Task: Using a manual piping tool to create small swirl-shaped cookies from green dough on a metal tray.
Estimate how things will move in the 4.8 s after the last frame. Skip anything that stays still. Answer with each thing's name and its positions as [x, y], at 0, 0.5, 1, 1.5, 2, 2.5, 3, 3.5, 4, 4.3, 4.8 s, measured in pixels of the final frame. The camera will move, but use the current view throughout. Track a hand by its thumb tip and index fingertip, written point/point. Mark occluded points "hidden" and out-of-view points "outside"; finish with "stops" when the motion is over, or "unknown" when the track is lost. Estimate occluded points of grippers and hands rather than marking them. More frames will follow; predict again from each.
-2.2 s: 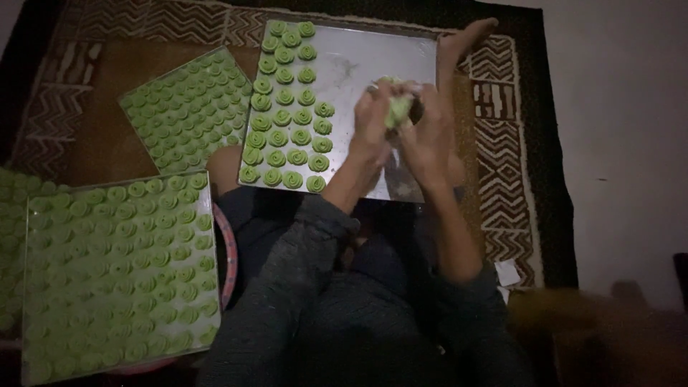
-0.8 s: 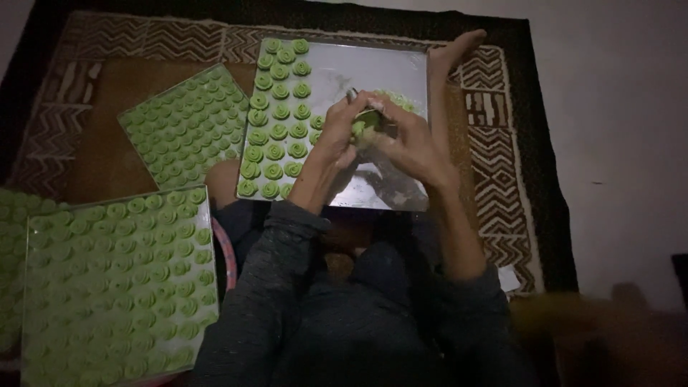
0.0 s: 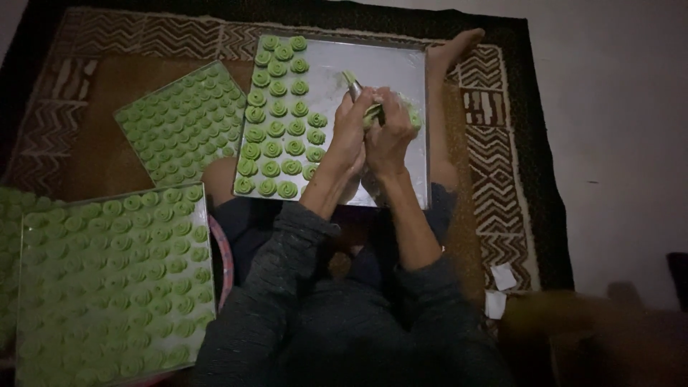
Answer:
metal piping nozzle: [362, 99] [367, 98] [379, 95] [401, 104] [397, 104] [367, 133] [359, 136] [378, 129] [380, 131] [379, 133] [396, 112]
green dough swirl cookie: [348, 78] [347, 81] [362, 82] [373, 100] [353, 83] [343, 82] [346, 99] [318, 96] [319, 101] stops
left hand: [365, 93]/[369, 88] [373, 89]/[360, 89] [377, 85]/[389, 82] [365, 88]/[376, 64] [344, 68]/[346, 68] [328, 70]/[339, 68] [345, 88]/[352, 81] [319, 88]/[319, 85] [315, 92]/[330, 74] [331, 92]/[330, 75] [386, 93]/[396, 93]
right hand: [371, 103]/[371, 97] [371, 93]/[377, 103] [378, 86]/[389, 99] [405, 104]/[401, 94] [417, 82]/[397, 72] [363, 138]/[369, 85] [355, 141]/[355, 85] [371, 138]/[378, 91] [376, 138]/[376, 96] [373, 141]/[375, 96] [400, 85]/[455, 45]

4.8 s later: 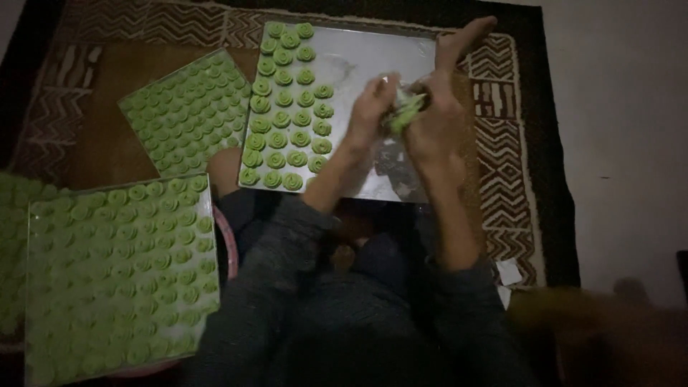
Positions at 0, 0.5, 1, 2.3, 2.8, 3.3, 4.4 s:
metal piping nozzle: [400, 102] [372, 95] [369, 95] [371, 91] [372, 94] [378, 93] [409, 83]
green dough swirl cookie: hidden hidden hidden hidden [357, 72] [363, 80] [377, 89]
left hand: [390, 82]/[400, 83] [378, 77]/[383, 87] [352, 77]/[381, 72] [382, 83]/[386, 80] [378, 89]/[367, 85] [380, 91]/[391, 88] [373, 75]/[373, 82]
right hand: [404, 74]/[462, 31] [389, 116]/[402, 82] [361, 119]/[369, 106] [381, 99]/[381, 96] [377, 92]/[380, 96] [391, 86]/[390, 103] [420, 68]/[406, 60]

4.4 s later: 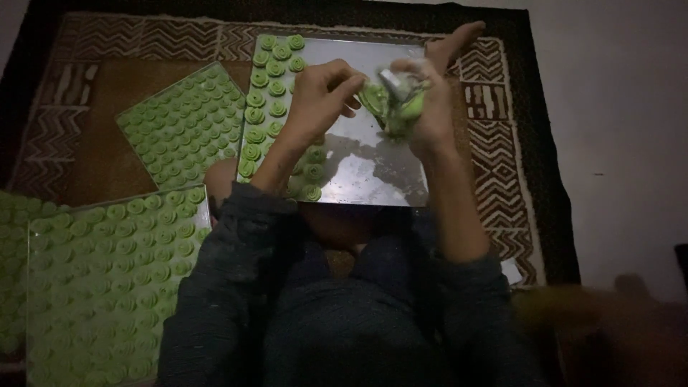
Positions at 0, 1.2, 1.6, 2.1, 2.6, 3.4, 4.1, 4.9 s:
metal piping nozzle: [398, 88] [360, 122] [382, 122] [388, 125] [386, 131] [396, 110] [372, 127] [359, 124]
green dough swirl cookie: [367, 95] [345, 81] [321, 69] [323, 77] [317, 81] stops
left hand: [362, 82]/[363, 88] [342, 71]/[351, 67] [320, 58]/[319, 57] [314, 68]/[320, 63] [303, 74]/[311, 73] [384, 86]/[380, 69] [374, 111]/[378, 127] [333, 104]/[356, 104]
right hand: [407, 73]/[394, 66] [347, 120]/[360, 68] [376, 124]/[384, 79] [376, 129]/[388, 83] [371, 131]/[382, 92] [394, 83]/[466, 38] [393, 134]/[384, 119] [356, 147]/[369, 108]

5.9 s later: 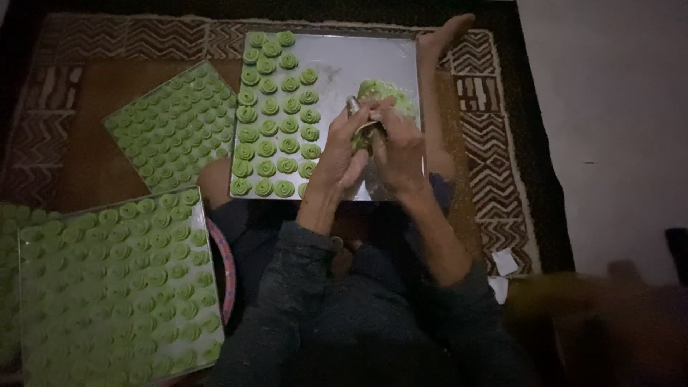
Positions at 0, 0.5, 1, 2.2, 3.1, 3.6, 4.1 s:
metal piping nozzle: [359, 114] [351, 115] [351, 113] [370, 106] [365, 73] [346, 84] [338, 88]
green dough swirl cookie: hidden hidden [338, 99] [351, 93] [342, 77] [318, 42] [312, 47]
left hand: [364, 109]/[373, 96] [346, 99]/[361, 102] [351, 103]/[357, 99] [382, 85]/[368, 84] [339, 65]/[342, 69] [299, 32]/[305, 31] [300, 37]/[302, 36]
right hand: [374, 128]/[375, 116] [348, 141]/[357, 99] [361, 116]/[364, 108] [368, 94]/[378, 103] [385, 66]/[447, 1] [340, 89]/[337, 42] [326, 93]/[324, 38]

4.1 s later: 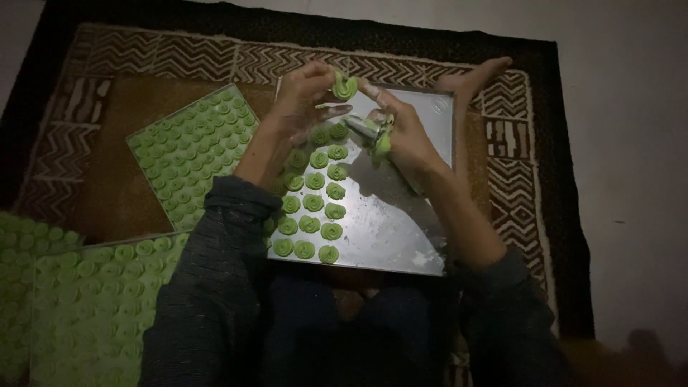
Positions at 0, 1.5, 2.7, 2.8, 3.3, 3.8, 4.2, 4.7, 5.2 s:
metal piping nozzle: [367, 128] [393, 120] [395, 188] [390, 187] [379, 189] [377, 207] [378, 220] stops
large lump of green dough: [403, 172] [403, 172] [403, 172] [403, 172] [403, 172] [401, 151] [419, 139] [406, 133] [402, 153]
green dough swirl cookie: [344, 87] [337, 106] stops
left hand: [333, 77]/[335, 76] [325, 118]/[351, 82] [395, 172]/[393, 183] [386, 169]/[387, 176] [372, 171]/[376, 176] [368, 192]/[375, 185] [376, 207]/[382, 203] stops
right hand: [355, 133]/[357, 80] [390, 125]/[388, 91] [404, 198]/[400, 172] [405, 212]/[396, 171] [388, 201]/[384, 181] [386, 160]/[389, 115] [419, 129]/[419, 93] [418, 136]/[416, 87] [407, 155]/[416, 137]

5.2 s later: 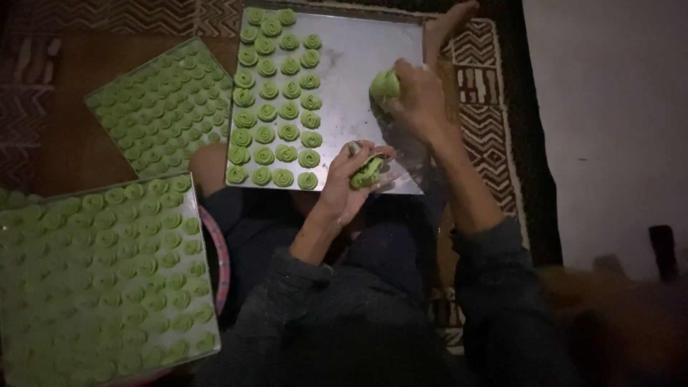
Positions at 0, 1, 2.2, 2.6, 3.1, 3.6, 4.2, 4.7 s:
metal piping nozzle: [364, 163] [388, 76] [366, 105] [369, 112] [363, 108] [363, 105] stops
large lump of green dough: [387, 91] [417, 110] [420, 92] stops
left hand: [365, 151]/[369, 147] [387, 58]/[386, 57] [366, 91]/[376, 85] [372, 103]/[377, 93] [367, 93]/[370, 91] stops
right hand: [390, 100]/[399, 79] [407, 125]/[414, 101] [395, 117]/[391, 113] [389, 135]/[380, 105] [382, 150]/[381, 99] [382, 117]/[375, 107] [374, 103]/[374, 104] [374, 97]/[381, 106]

